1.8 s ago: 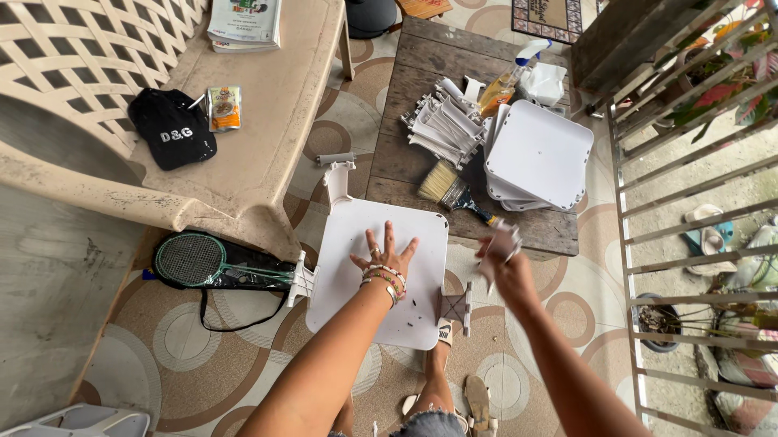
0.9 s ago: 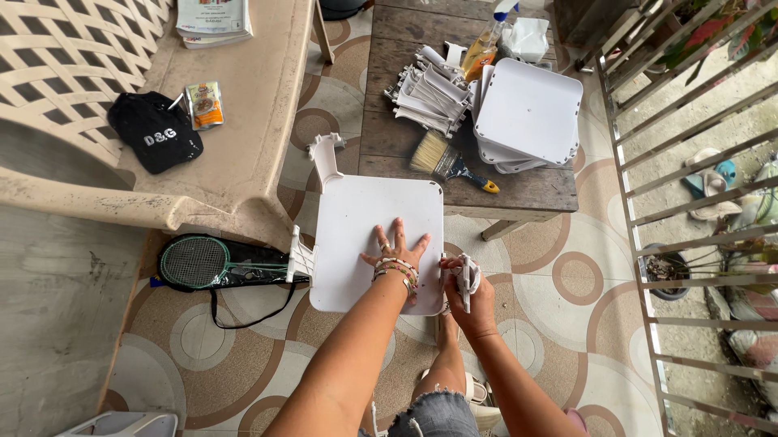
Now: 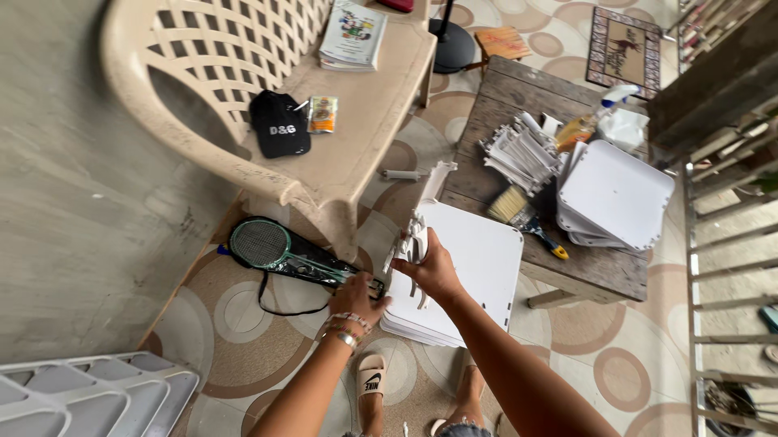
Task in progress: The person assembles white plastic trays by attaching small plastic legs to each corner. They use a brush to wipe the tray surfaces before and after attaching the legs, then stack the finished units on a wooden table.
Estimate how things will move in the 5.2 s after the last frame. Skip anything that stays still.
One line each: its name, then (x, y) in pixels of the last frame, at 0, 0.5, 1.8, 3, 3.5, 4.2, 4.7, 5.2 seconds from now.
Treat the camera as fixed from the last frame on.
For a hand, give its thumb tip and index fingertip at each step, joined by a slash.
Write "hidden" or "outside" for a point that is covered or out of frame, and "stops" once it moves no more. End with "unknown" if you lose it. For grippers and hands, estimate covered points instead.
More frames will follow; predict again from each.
paintbrush with blue and yellow handle: (526, 220) (526, 220) (526, 220) (526, 220) (526, 220) (526, 220) (526, 220) (523, 204)
white plastic leg: (417, 239) (399, 244) (551, 215) hidden hidden hidden hidden hidden
white plastic leg: (407, 244) (390, 248) (544, 218) hidden hidden hidden hidden hidden
white plastic leg: (381, 291) (387, 290) (539, 223) hidden hidden hidden hidden hidden
white plastic leg: (436, 181) (436, 181) (436, 181) (436, 181) (435, 183) (441, 175) (540, 164) hidden
left hand: (388, 299)/(369, 281) (404, 298)/(392, 298) (501, 235)/(497, 227) (433, 241)/(399, 213) (450, 276)/(410, 214) (453, 275)/(410, 216) (482, 222)/(458, 186) (497, 196)/(486, 199)
right hand: (395, 264)/(407, 238) (376, 263)/(389, 242) (536, 207)/(539, 209) (445, 186)/(449, 164) (415, 200)/(424, 198) (422, 191)/(427, 185) (522, 187)/(536, 177) (536, 229)/(533, 219)

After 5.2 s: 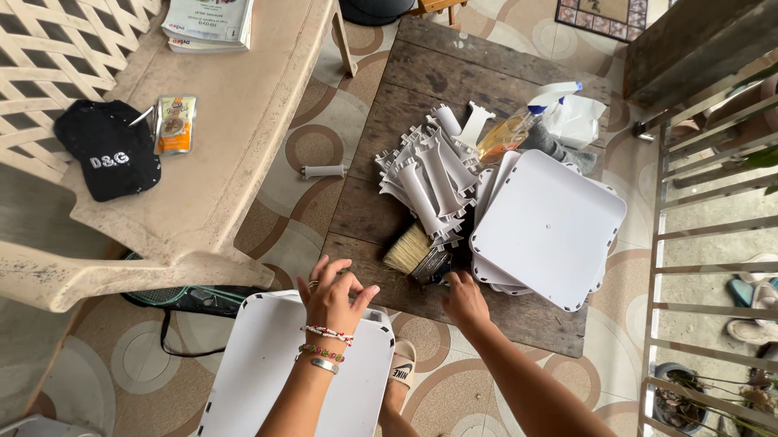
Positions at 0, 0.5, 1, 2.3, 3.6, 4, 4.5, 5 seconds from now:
paintbrush with blue and yellow handle: (432, 265) (436, 287) (269, 366) outside outside (323, 408) (254, 364) outside
left hand: (372, 288)/(358, 292) (321, 294)/(316, 282) (272, 342)/(269, 341) (273, 337)/(275, 331) (280, 330)/(280, 323) (275, 337)/(276, 330) (255, 328)/(272, 332) (272, 331)/(279, 331)
right hand: (452, 292)/(450, 277) (454, 325)/(452, 304) (326, 387)/(315, 361) outside (394, 435)/(411, 435) (328, 399)/(349, 376) (263, 395)/(268, 372) outside

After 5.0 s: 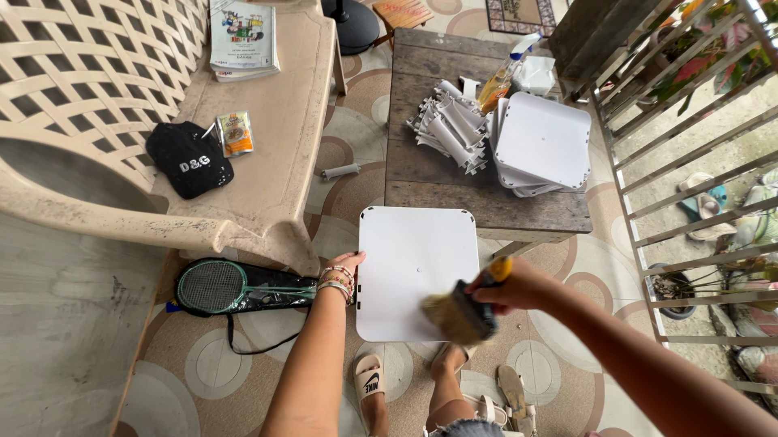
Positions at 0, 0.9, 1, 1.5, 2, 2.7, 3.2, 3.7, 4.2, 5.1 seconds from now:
paintbrush with blue and yellow handle: (472, 307) (511, 192) (492, 192) (435, 173) (446, 183) stops
left hand: (362, 246)/(364, 253) (392, 226)/(378, 213) (401, 212)/(395, 206) (445, 198)/(439, 205) (474, 230)/(443, 187) (476, 235)/(440, 196) (463, 226)/(441, 188) (493, 314)/(482, 251) (481, 319)/(455, 258) (497, 323)/(471, 263)
right hand: (472, 296)/(467, 290) (524, 192)/(523, 187) (499, 188)/(500, 185) (458, 169)/(448, 181) (462, 209)/(459, 191) (444, 220)/(441, 206) (442, 218)/(444, 203) (465, 306)/(468, 270) (453, 302)/(459, 284) (472, 311)/(473, 284)

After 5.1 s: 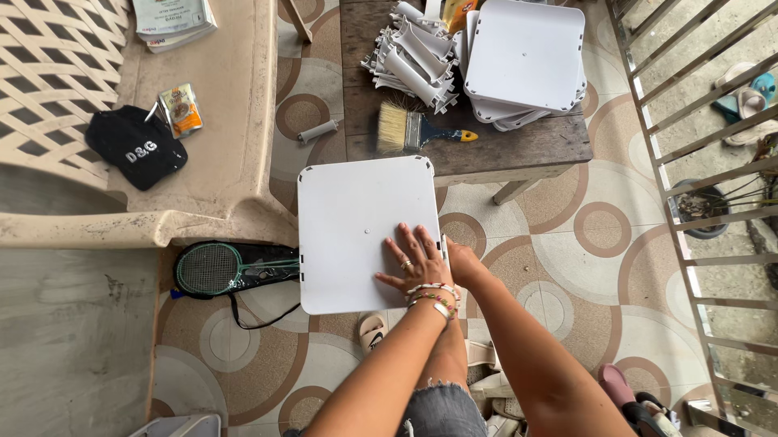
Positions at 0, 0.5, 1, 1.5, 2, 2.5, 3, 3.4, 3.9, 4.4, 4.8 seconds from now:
left hand: (449, 281)/(414, 220) (286, 307)/(273, 270) (326, 272)/(312, 250) (316, 266)/(312, 257) (302, 218)/(290, 196) (319, 191)/(327, 186) (326, 197)/(329, 194) (328, 185)/(329, 187) (290, 192)/(274, 176) (360, 158)/(349, 167) (353, 171)/(339, 184)
right hand: (437, 268)/(437, 239) (324, 259)/(319, 225) (295, 323)/(280, 262) (291, 300)/(275, 259) (265, 193)/(290, 158) (288, 190)/(314, 188) (297, 199)/(319, 198) (284, 198)/(309, 189) (361, 147)/(363, 137) (430, 186)/(428, 206) (414, 194)/(417, 167)

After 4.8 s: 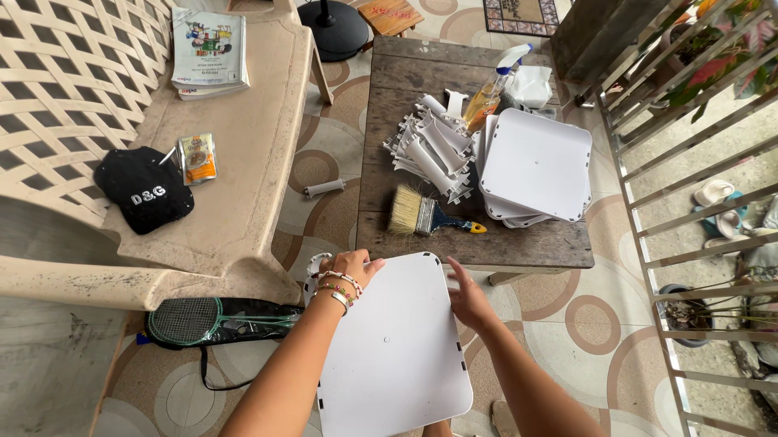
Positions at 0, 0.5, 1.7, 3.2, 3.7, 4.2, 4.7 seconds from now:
white square plastic tray: (389, 342) (385, 330) (364, 266) (482, 166) (481, 154) (503, 134) (519, 165)
paintbrush with blue and yellow handle: (430, 216) (430, 216) (430, 216) (482, 170) (579, 178) (570, 215) (601, 148)
left hand: (383, 260)/(364, 267) (438, 229)/(417, 248) (307, 256)/(304, 246) (415, 147)/(410, 149) (418, 139)/(406, 137) (430, 127)/(418, 126) (439, 152)/(431, 146)
right hand: (440, 289)/(445, 259) (424, 261)/(422, 257) (440, 228)/(436, 225) (532, 205)/(513, 182) (633, 213)/(618, 203) (604, 219)/(592, 208) (602, 156)/(607, 132)

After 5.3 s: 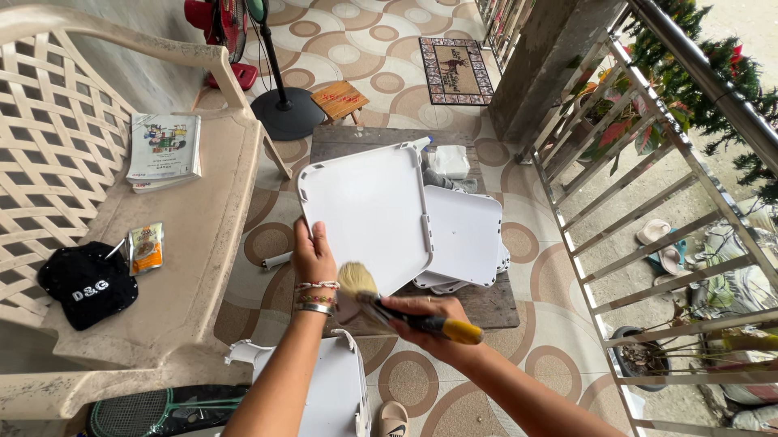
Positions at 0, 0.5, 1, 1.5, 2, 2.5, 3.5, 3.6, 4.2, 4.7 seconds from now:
white square plastic tray: (366, 225) (380, 222) (402, 232) (422, 211) (467, 224) (455, 220) (433, 239) stops
paintbrush with blue and yellow handle: (391, 311) (393, 322) (421, 296) (497, 298) (508, 367) (493, 356) (326, 364) (307, 387) (271, 382) outside
left hand: (322, 218)/(324, 220) (331, 214)/(327, 218) (354, 206)/(346, 212) (390, 187)/(385, 183) (481, 259)/(494, 255) (450, 266)/(452, 256) (247, 415)/(243, 411) (245, 418)/(241, 415) (236, 420)/(238, 426) (241, 418)/(241, 423)
right hand: (397, 309)/(389, 291) (404, 321)/(394, 301) (434, 309)/(420, 291) (486, 304)/(480, 293) (501, 365)/(499, 354) (493, 349)/(491, 339) (312, 375)/(319, 361) (292, 403)/(295, 391) (271, 388)/(270, 379) outside

